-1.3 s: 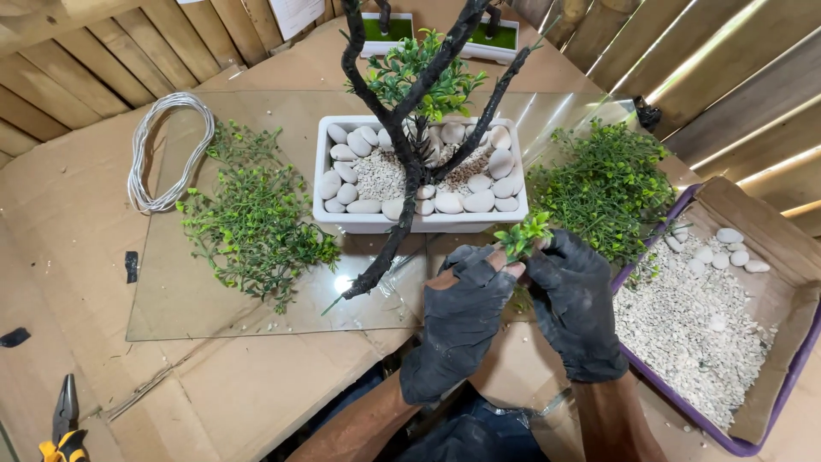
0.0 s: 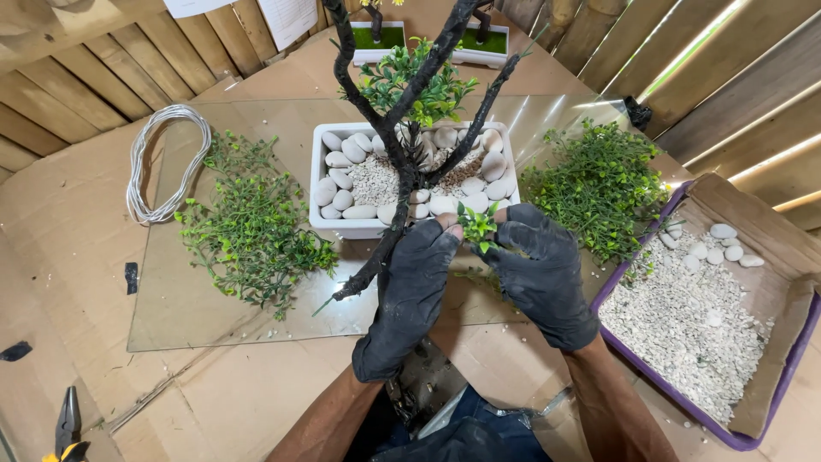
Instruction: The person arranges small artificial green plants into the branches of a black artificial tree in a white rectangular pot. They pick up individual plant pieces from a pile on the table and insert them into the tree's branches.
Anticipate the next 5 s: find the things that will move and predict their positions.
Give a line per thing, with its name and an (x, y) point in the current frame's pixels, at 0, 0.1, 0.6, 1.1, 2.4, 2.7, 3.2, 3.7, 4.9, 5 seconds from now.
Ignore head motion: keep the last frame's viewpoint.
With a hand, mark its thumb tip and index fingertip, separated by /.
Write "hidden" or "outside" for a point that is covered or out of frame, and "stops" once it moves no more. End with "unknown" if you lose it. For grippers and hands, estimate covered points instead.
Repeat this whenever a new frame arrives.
small green artificial leaf sprig: (477, 227) (472, 230) (452, 156) (446, 127) (442, 129) (467, 131) (446, 120) (450, 121) (441, 117) (442, 119)
left hand: (432, 246)/(447, 225) (436, 258)/(448, 231) (351, 248)/(347, 231) (378, 159)/(358, 126) (402, 150)/(396, 145) (404, 153)/(395, 162) (370, 157)/(368, 181) (370, 154)/(354, 184) (400, 148)/(389, 168) (399, 149)/(381, 174)
right hand: (473, 245)/(484, 225) (470, 242)/(478, 228) (452, 171)/(467, 165) (442, 155)/(460, 145) (431, 127)/(444, 90) (462, 137)/(468, 107) (447, 126)/(474, 67) (431, 125)/(474, 66) (407, 133)/(466, 56) (407, 134)/(464, 57)

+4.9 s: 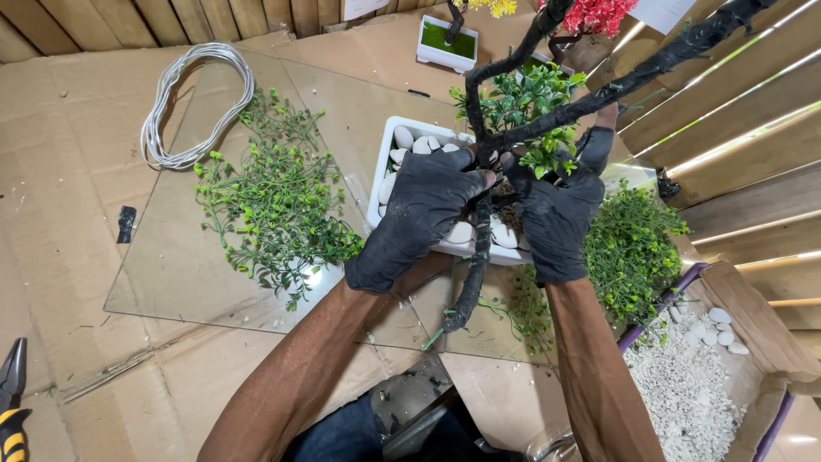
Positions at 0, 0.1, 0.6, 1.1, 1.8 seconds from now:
left hand: (495, 170)/(472, 185) (495, 170)/(464, 189) (493, 171)/(466, 188) (492, 174)/(499, 157) (513, 185)/(485, 156)
right hand: (503, 155)/(607, 100) (502, 156)/(601, 100) (512, 149)/(593, 104) (522, 153)/(590, 107) (598, 280)/(623, 268)

